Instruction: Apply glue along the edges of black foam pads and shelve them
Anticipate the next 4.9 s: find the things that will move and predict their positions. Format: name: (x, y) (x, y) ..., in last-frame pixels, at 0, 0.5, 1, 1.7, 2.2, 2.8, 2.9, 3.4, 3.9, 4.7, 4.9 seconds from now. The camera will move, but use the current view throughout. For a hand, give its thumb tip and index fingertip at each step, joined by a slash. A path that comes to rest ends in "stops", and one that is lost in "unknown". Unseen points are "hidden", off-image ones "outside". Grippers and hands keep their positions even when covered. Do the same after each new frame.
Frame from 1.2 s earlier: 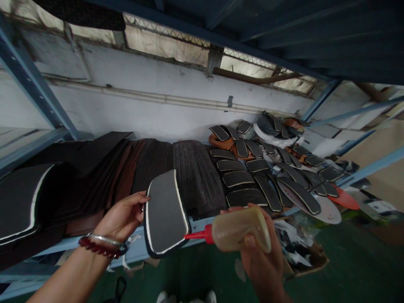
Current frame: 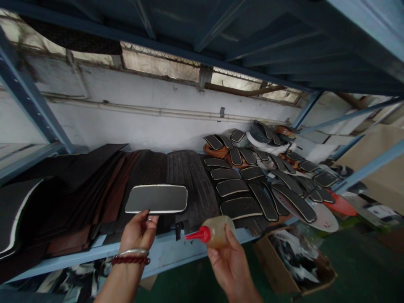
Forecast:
glue bottle with red nozzle: (216, 232) (237, 227) (242, 229) (254, 243) (250, 212) (249, 221) (252, 219) (254, 214) (247, 221) (232, 244) (231, 252)
black foam pad with white edge: (157, 199) (165, 199) (165, 202) (163, 203) (164, 240) (161, 252) (164, 248) (168, 245) (165, 247) (159, 258) (158, 257)
left hand: (150, 211)/(143, 213) (163, 201)/(165, 199) (173, 221)/(172, 220) (159, 200)/(165, 195) (150, 238)/(156, 233) (146, 248)/(154, 242) (149, 244)/(156, 237) (154, 242)/(157, 235) (157, 243)/(161, 234) (158, 240)/(164, 228) (158, 239)/(164, 228)
right hand: (226, 224)/(222, 223) (245, 221)/(241, 220) (249, 224)/(246, 223) (261, 239)/(258, 236) (261, 206)/(257, 202) (262, 218)/(257, 199) (264, 215)/(260, 200) (265, 209)/(262, 206) (259, 218)/(256, 212) (244, 243)/(247, 221) (242, 252)/(246, 225)

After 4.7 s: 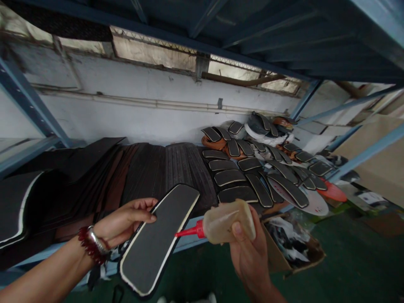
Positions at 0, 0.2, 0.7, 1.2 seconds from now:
glue bottle with red nozzle: (226, 223) (224, 229) (217, 255) (214, 210)
right hand: (237, 221)/(241, 204) (234, 228)/(239, 206) (232, 263)/(234, 224) (222, 203)/(219, 201)

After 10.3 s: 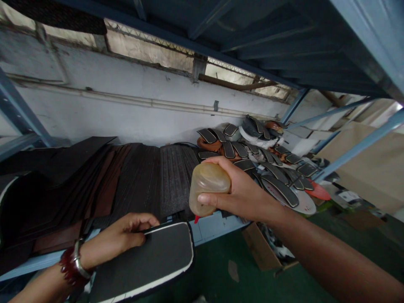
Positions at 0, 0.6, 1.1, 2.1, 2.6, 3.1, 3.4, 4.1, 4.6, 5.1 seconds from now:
glue bottle with red nozzle: (209, 189) (216, 178) (220, 183) (229, 197) (232, 190) (226, 191) (222, 197) (209, 229) (191, 274) (218, 231)
black foam pad with white edge: (145, 263) (144, 268) (142, 271) (145, 270) (151, 248) (152, 240) (150, 243) (142, 253) (135, 250) (146, 236)
left hand: (150, 245)/(162, 239) (139, 248)/(153, 236) (133, 258)/(147, 245) (134, 252)/(148, 237) (144, 233)/(148, 216) (152, 225)/(152, 211) (152, 223)/(152, 210) (145, 224)/(146, 214) (134, 225)/(136, 214) unknown
right hand: (198, 198)/(203, 168) (220, 169)/(218, 162) (229, 175)/(224, 165) (238, 188)/(229, 178) (242, 181)/(237, 180) (235, 185)/(231, 185) (230, 192)/(228, 188) (214, 231)/(221, 202) (199, 300)/(209, 233) (227, 235)/(233, 207)

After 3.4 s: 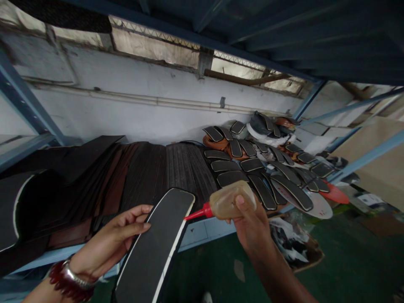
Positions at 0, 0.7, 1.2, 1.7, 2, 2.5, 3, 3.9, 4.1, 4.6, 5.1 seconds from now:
glue bottle with red nozzle: (230, 201) (216, 237) (197, 292) (226, 240) (238, 232) (233, 245) (229, 225) (255, 221) (258, 228) (270, 224) (254, 198)
black foam pad with white edge: (155, 247) (146, 256) (140, 253) (151, 238) (157, 231) (159, 231) (168, 215) (180, 193) (179, 194) (178, 201) (167, 240)
left hand: (156, 226)/(156, 212) (149, 226)/(150, 215) (139, 226)/(141, 215) unknown
right hand: (239, 196)/(237, 191) (222, 240)/(229, 207) outside/(216, 245) (236, 246)/(243, 213) (250, 235)/(253, 208) (248, 249)/(245, 219) (236, 217)/(231, 216) (263, 218)/(258, 214) (267, 226)/(261, 221) (279, 221)/(275, 216) (267, 192)/(258, 189)

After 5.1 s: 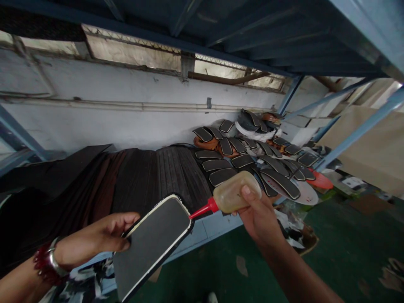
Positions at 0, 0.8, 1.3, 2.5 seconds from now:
glue bottle with red nozzle: (234, 194) (238, 202) (231, 213) (206, 260)
black foam pad with white edge: (153, 245) (154, 250) (154, 254) (145, 247)
left hand: (135, 250)/(141, 238) (142, 255)/(151, 242) (144, 252)/(153, 238) (140, 236)/(146, 225)
right hand: (244, 186)/(239, 185) (248, 197)/(245, 194) (242, 209)/(240, 199) (217, 270)/(221, 224)

